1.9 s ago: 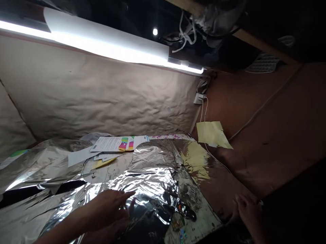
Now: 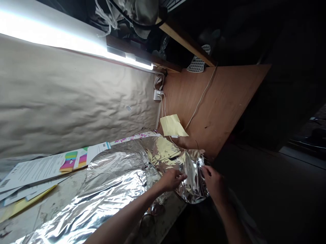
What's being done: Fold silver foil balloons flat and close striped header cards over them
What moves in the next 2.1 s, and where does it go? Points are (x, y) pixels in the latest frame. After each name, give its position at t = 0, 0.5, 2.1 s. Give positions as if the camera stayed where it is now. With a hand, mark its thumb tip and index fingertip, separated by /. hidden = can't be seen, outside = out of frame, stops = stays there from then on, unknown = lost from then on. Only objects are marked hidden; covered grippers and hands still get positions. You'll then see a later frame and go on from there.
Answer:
silver foil balloon: (187, 173) (188, 168) (155, 177)
left hand: (188, 175)/(183, 182) (177, 161)/(175, 164) (134, 167)/(126, 174)
right hand: (203, 167)/(201, 168) (178, 173)/(173, 167) (173, 171)/(172, 161)

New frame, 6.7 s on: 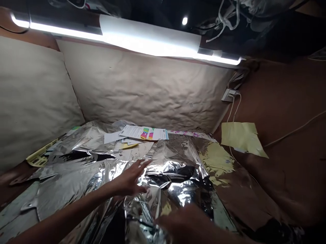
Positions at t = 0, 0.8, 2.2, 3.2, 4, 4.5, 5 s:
silver foil balloon: (171, 190) (178, 169) (181, 169) (158, 196) (156, 178) (154, 204) (155, 185)
left hand: (146, 191)/(151, 165) (162, 168)/(160, 151) (165, 167)/(160, 148) (134, 210)/(146, 195) (134, 185)/(143, 170) (132, 212)/(145, 200) unknown

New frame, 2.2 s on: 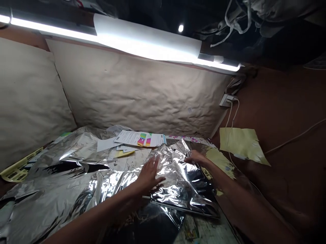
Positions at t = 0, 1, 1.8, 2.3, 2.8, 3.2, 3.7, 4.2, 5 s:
silver foil balloon: (181, 180) (157, 214) (154, 192) (153, 225) (153, 202) (153, 188) (155, 184) (161, 184) (152, 185)
left hand: (164, 178)/(158, 157) (129, 234)/(144, 213) (129, 201)/(140, 183) (127, 238)/(143, 220) unknown
right hand: (182, 159)/(187, 159) (178, 212)/(171, 209) (174, 189)/(175, 173) outside/(166, 229) (171, 190)/(174, 202) (176, 184)/(172, 179) (173, 177)/(174, 173) (176, 173)/(176, 168) (158, 191)/(164, 173)

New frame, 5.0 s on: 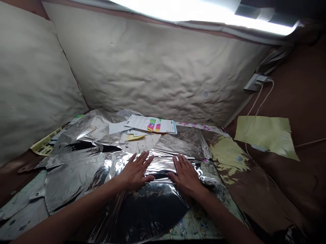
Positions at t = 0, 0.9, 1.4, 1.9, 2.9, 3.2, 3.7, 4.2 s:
silver foil balloon: (163, 168) (163, 209) (163, 200) (172, 192) (181, 199) (187, 206) (190, 193) (187, 186)
left hand: (154, 177)/(154, 157) (137, 236)/(160, 213) (153, 216)/(152, 225) (159, 212)/(164, 200) outside/(180, 206) outside/(186, 219) (180, 237)/(186, 201) unknown
right hand: (169, 174)/(174, 158) (185, 231)/(169, 221) (178, 214)/(177, 221) (179, 209)/(185, 183) (190, 214)/(194, 190) outside/(201, 211) (203, 202)/(201, 210) (197, 181)/(203, 195)

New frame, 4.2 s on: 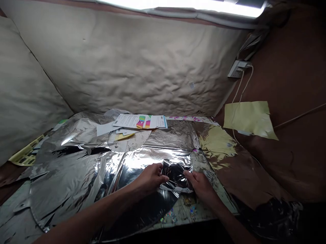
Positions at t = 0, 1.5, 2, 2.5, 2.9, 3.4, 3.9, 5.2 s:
silver foil balloon: (176, 177) hidden hidden (203, 151) (202, 138) (205, 158) (182, 155) (182, 148)
balloon card packet with striped header: (133, 121) hidden (131, 122) (166, 133) (165, 144) (166, 167) (162, 167) (144, 147)

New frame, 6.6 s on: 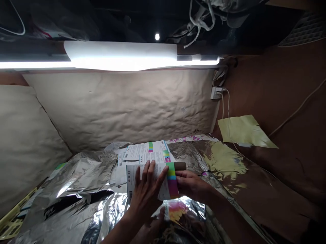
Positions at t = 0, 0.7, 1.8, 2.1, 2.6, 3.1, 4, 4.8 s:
balloon card packet with striped header: (152, 182) (148, 185) (176, 231) (179, 235) (183, 236) (184, 234) outside outside
left hand: (161, 189)/(168, 168) (168, 190)/(162, 166) (165, 196)/(165, 188) (161, 197)/(160, 198) (166, 202)/(172, 202) (171, 205)/(177, 202) (173, 222)/(180, 216) (178, 206)/(179, 207)
right hand: (174, 179)/(165, 178) (168, 182)/(164, 184) (173, 194)/(168, 176) (176, 196)/(174, 193) (180, 206)/(173, 202) (181, 208)/(178, 210) (185, 210)/(184, 214) (198, 212)/(193, 213)

